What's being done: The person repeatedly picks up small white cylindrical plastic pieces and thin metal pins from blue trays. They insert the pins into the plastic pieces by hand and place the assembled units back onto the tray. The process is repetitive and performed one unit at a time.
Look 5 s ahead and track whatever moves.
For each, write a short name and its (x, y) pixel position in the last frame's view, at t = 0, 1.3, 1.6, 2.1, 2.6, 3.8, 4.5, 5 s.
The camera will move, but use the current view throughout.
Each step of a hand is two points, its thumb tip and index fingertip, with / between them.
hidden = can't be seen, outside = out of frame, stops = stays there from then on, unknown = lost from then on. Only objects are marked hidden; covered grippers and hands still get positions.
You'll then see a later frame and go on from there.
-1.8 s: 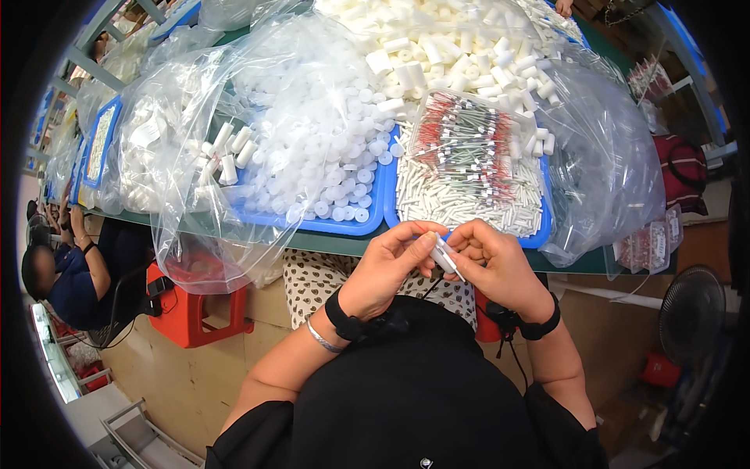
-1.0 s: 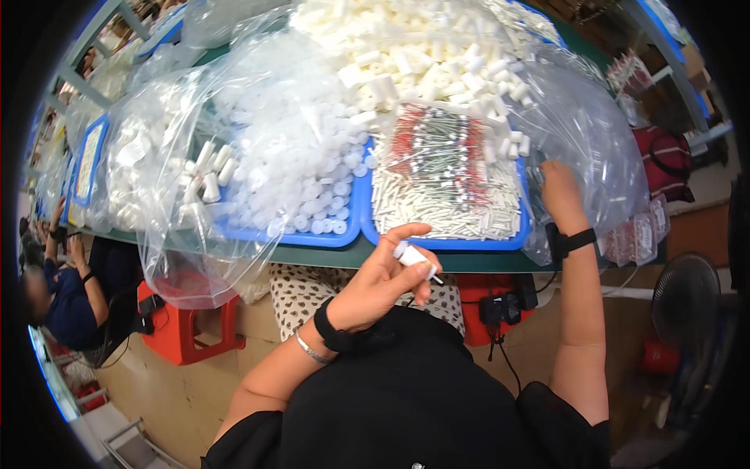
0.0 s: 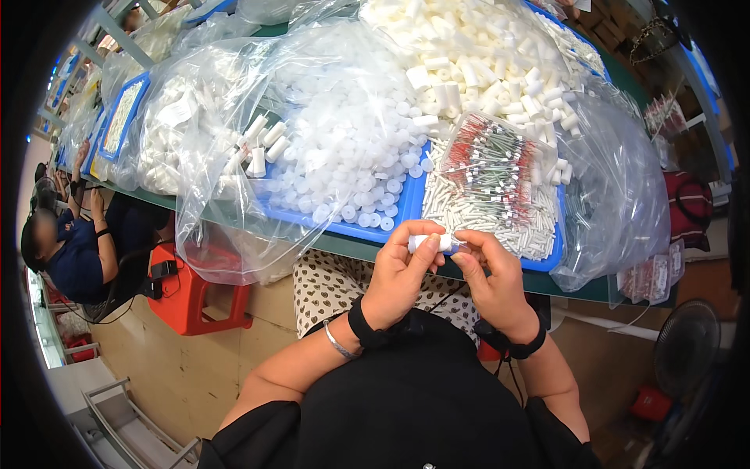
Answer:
thin metal pin with red wire: hidden hidden hidden hidden hidden hidden (468, 194) (433, 234)
left hand: (435, 241)/(441, 231) (413, 219)/(448, 209) (414, 222)/(451, 215) (404, 218)/(439, 206) (410, 215)/(443, 206) (389, 218)/(394, 205) (369, 200)/(366, 191) (387, 211)/(406, 213)
right hand: (453, 261)/(461, 238) (422, 253)/(431, 229) (433, 253)/(439, 234) (424, 238)/(430, 225) (431, 230)/(416, 251) (486, 185)/(485, 183) (471, 201)/(476, 186) (446, 237)/(449, 233)

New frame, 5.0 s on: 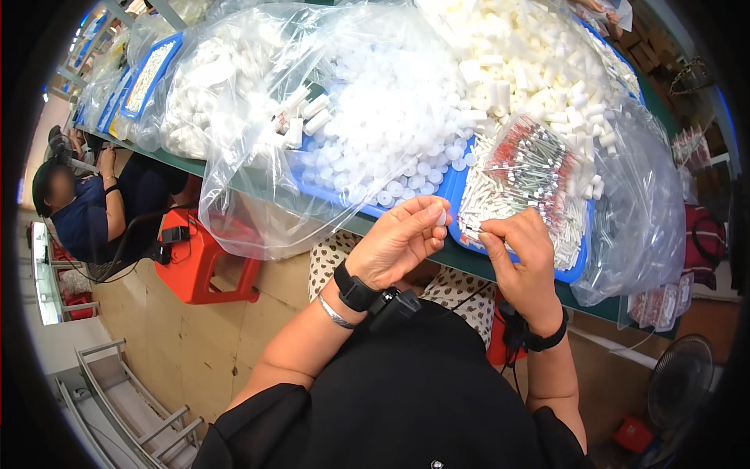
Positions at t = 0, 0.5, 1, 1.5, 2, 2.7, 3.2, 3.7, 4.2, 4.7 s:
translucent round plastic cap: (441, 217) (449, 217) (456, 222) (453, 218) (471, 230) (445, 209) (443, 208) (444, 206) (477, 232) (474, 235)
thin metal pin with red wire: (473, 230) (478, 235) (490, 231) (477, 243) (479, 236) (456, 218) (455, 217) (455, 213) (486, 237) (482, 245)
thin white sleeve: hidden hidden hidden hidden hidden hidden hidden (489, 230) (490, 246) (491, 261)
left hand: (429, 200)/(447, 205) (442, 207)/(459, 202) (447, 211)/(464, 208) (445, 207)/(462, 205) (459, 224)/(475, 222) (433, 202)/(449, 200) (434, 203)/(448, 199) (433, 199)/(447, 195) (472, 236)/(482, 218) (468, 225)/(484, 225)
right hand: (486, 235)/(489, 231) (493, 241)/(496, 236) (500, 238)/(506, 232) (490, 250)/(495, 241) (485, 244)/(492, 240) (508, 217)/(504, 207) (494, 224)/(497, 219) (494, 234)/(500, 228) (495, 235)/(483, 239) (585, 188)/(586, 182)

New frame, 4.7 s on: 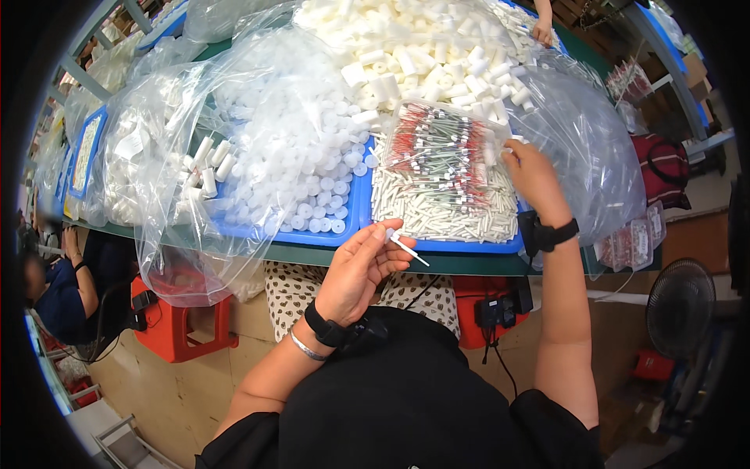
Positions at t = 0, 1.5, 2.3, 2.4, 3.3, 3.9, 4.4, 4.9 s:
white plastic cylinder: (516, 141) (413, 249) (405, 255) (405, 254) (395, 252) (381, 249) (386, 262) (398, 261)
translucent round plastic cap: (390, 234) (402, 261) (391, 236) (393, 238) (375, 244) (366, 245) (376, 260) (386, 260)
thin metal pin with red wire: (401, 243) (407, 274) (401, 243) (403, 244) hidden hidden hidden hidden
thin white sleeve: (415, 256) (411, 286) (417, 251) (419, 251) (417, 265) (410, 252) hidden hidden
left hand: (378, 227)/(400, 222) (397, 260)/(411, 257) (377, 233)/(397, 227) (381, 238)/(398, 230) (389, 242)/(398, 241) (379, 236)/(392, 238) (408, 270)/(412, 230) (380, 239)/(414, 224)
right hand: (508, 152)/(508, 146) (418, 259)/(410, 251) (413, 262)/(418, 252) (412, 262)/(418, 251) (533, 171)/(540, 172) (435, 263)/(427, 242) (405, 270)/(395, 252) (404, 268)/(407, 245)

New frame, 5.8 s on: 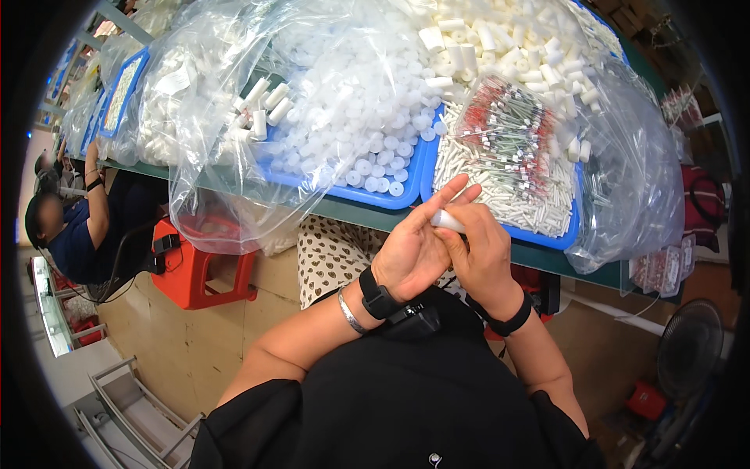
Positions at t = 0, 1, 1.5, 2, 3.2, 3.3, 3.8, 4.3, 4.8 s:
white plastic cylinder: (448, 220) (452, 223) (443, 217) (356, 156) hidden hidden hidden hidden hidden
translucent round plastic cap: hidden hidden hidden hidden hidden hidden hidden (424, 177) (444, 179)
left hand: (439, 196)/(465, 177) (429, 195)/(469, 187) (421, 187)/(463, 183) (312, 136)/(371, 121) (430, 165)/(433, 141) (431, 165)/(433, 142) (431, 162)/(427, 144) (407, 172)/(424, 161) (431, 175)/(446, 167)
right hand: (441, 232)/(450, 213) (441, 227)/(450, 214) (438, 218)/(431, 224) (436, 213)/(423, 216) (487, 152)/(497, 148) (490, 154)/(499, 150) (486, 163)/(495, 158) (469, 193)/(474, 192) (507, 138)/(512, 140)

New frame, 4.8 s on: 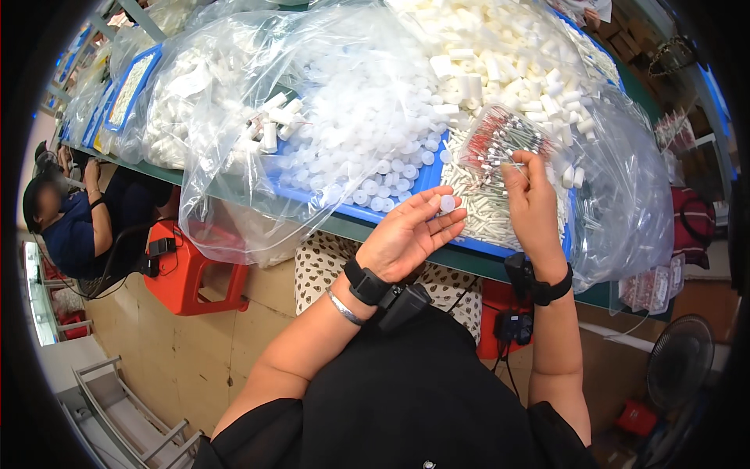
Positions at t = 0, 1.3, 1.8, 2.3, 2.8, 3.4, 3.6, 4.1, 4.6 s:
translucent round plastic cap: (446, 203) (450, 206) (452, 211) (460, 217) (429, 194) (414, 190) (414, 187) (437, 201) (451, 216)
thin metal pin with red wire: (511, 164) hidden hidden (466, 220) (439, 200) (426, 196) (428, 192) (449, 206) (459, 226)
thin white sleeve: hidden hidden hidden hidden hidden hidden (464, 206) (458, 210) (473, 239)
left hand: (435, 198)/(449, 191) (438, 196)/(454, 192) (444, 202)/(458, 198) (447, 211)/(466, 212) (418, 190)/(430, 186) (401, 186)/(416, 185) (400, 183)/(417, 180) (427, 200)/(437, 190) (443, 211)/(456, 208)
right hand: (507, 166)/(511, 167) (487, 222)/(488, 231) (484, 224)/(484, 237) (469, 222)/(473, 226) (477, 213)/(474, 213) (470, 212)/(469, 208) (469, 215)/(467, 205) (469, 214)/(466, 208) (492, 217)/(482, 214)

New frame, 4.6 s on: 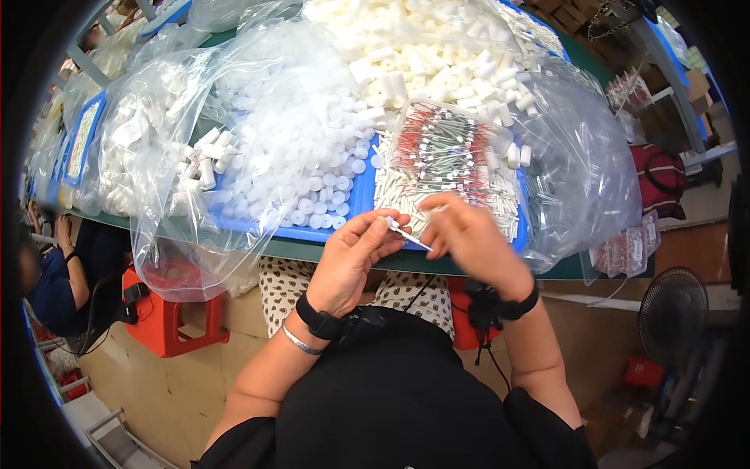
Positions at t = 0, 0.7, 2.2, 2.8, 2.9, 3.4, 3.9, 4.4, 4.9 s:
white plastic cylinder: (513, 155) (512, 158) hidden (429, 248) (426, 250) (398, 252) (403, 248) (394, 246) (409, 265)
translucent round plastic cap: (390, 222) (398, 220) (418, 216) (417, 233) (412, 238) (379, 241) (378, 243) (377, 245) (396, 267)
thin metal pin with red wire: (400, 230) (408, 229) (426, 225) hidden hidden hidden hidden hidden hidden
thin white sleeve: (416, 242) (425, 241) (442, 241) (430, 255) (427, 257) (416, 269) (428, 252) hidden hidden
clear plastic tube: hidden hidden hidden hidden hidden hidden (530, 208) (422, 248) hidden
left hand: (379, 218)/(396, 212) (384, 218)/(401, 208) (406, 213)/(425, 208) (413, 240)/(424, 222) (417, 245)/(424, 223) (392, 237)/(403, 238) (395, 234)/(410, 239) (402, 239)/(405, 233) (426, 278)/(431, 229)
right hand: (433, 215)/(423, 213) (517, 164)/(521, 158) (440, 245)/(444, 234) (438, 246)/(441, 241) (442, 250)/(440, 244) (537, 213)/(545, 207) (526, 212)/(528, 191) (426, 262)/(424, 247) (415, 269)/(410, 257)

